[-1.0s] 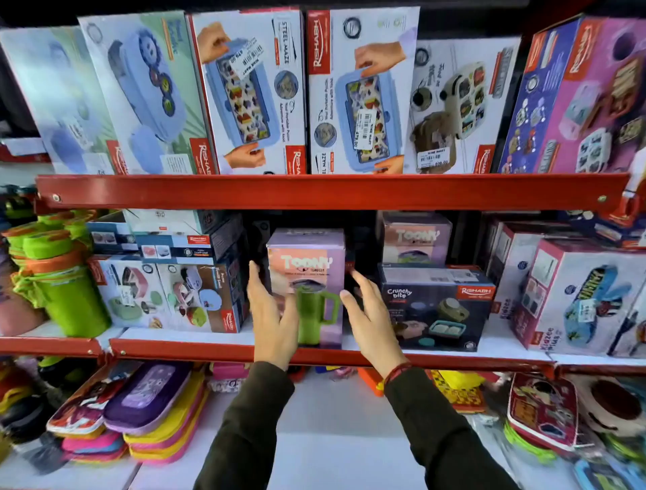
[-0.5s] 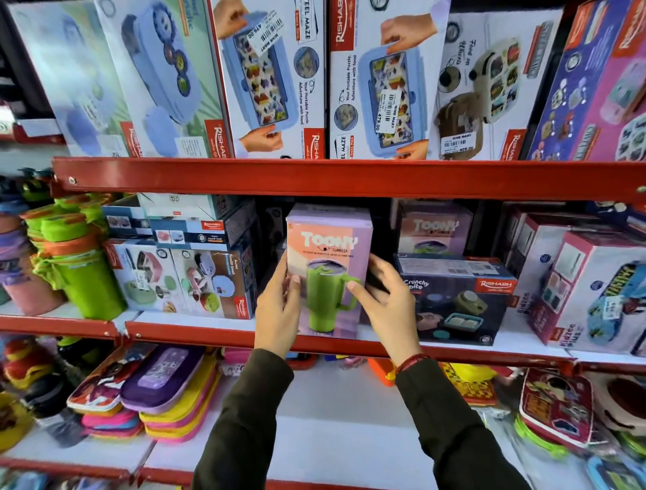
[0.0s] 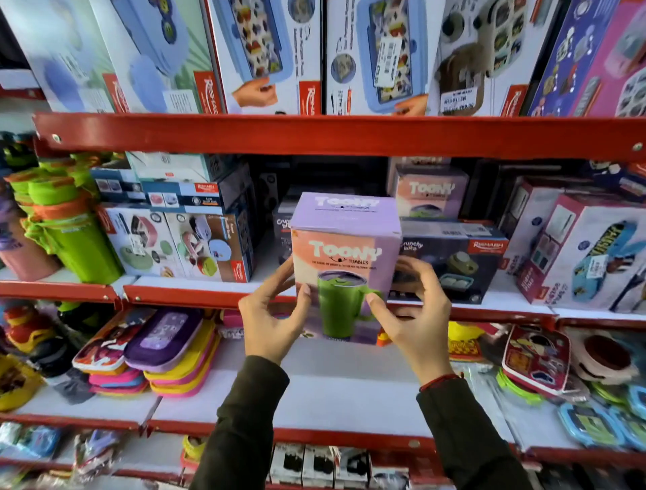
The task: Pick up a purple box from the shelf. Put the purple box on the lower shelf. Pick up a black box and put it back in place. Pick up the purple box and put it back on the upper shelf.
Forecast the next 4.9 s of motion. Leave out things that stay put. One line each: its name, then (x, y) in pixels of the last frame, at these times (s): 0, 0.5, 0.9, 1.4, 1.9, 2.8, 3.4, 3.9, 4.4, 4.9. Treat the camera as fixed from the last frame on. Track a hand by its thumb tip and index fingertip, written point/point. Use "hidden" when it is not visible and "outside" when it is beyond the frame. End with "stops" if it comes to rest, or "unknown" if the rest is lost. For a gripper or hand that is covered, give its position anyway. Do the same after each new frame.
purple Toony tumbler box: (344, 268) (370, 361) (374, 382) (372, 390) stops
black Crunchy Bite box: (447, 262) (447, 262) (447, 262) (447, 262) (447, 262) (402, 268) (334, 260) (319, 266) stops
left hand: (305, 286)/(298, 257) (334, 385)/(323, 354) (342, 409)/(337, 381) (343, 413)/(338, 386) (383, 289)/(372, 257) (337, 264)/(332, 236) (280, 267)/(275, 239) (272, 276)/(270, 250) (275, 334)/(280, 318) (352, 402)/(341, 368)
right hand: (370, 293)/(394, 258) (394, 394)/(416, 359) (393, 416)/(406, 389) (396, 421)/(404, 391) (479, 300)/(504, 277) (461, 280)/(471, 262) (385, 277)/(392, 261) (366, 286)/(371, 270) (410, 330)/(408, 322) (393, 411)/(400, 378)

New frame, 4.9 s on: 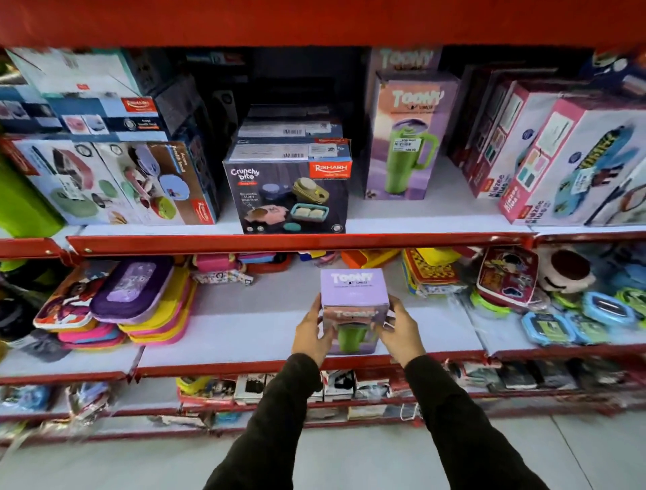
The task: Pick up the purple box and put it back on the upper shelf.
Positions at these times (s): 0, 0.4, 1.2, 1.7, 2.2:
purple Toony tumbler box: (354, 311) (369, 293) (403, 223) (443, 147) (427, 165)
left hand: (335, 323)/(322, 293) (342, 304)/(326, 266) (355, 200)/(346, 171) (395, 159)/(384, 118) (387, 161)/(377, 128)
right hand: (374, 327)/(380, 297) (394, 306)/(409, 270) (445, 203)/(457, 180) (474, 163)/(490, 131) (456, 161)/(464, 142)

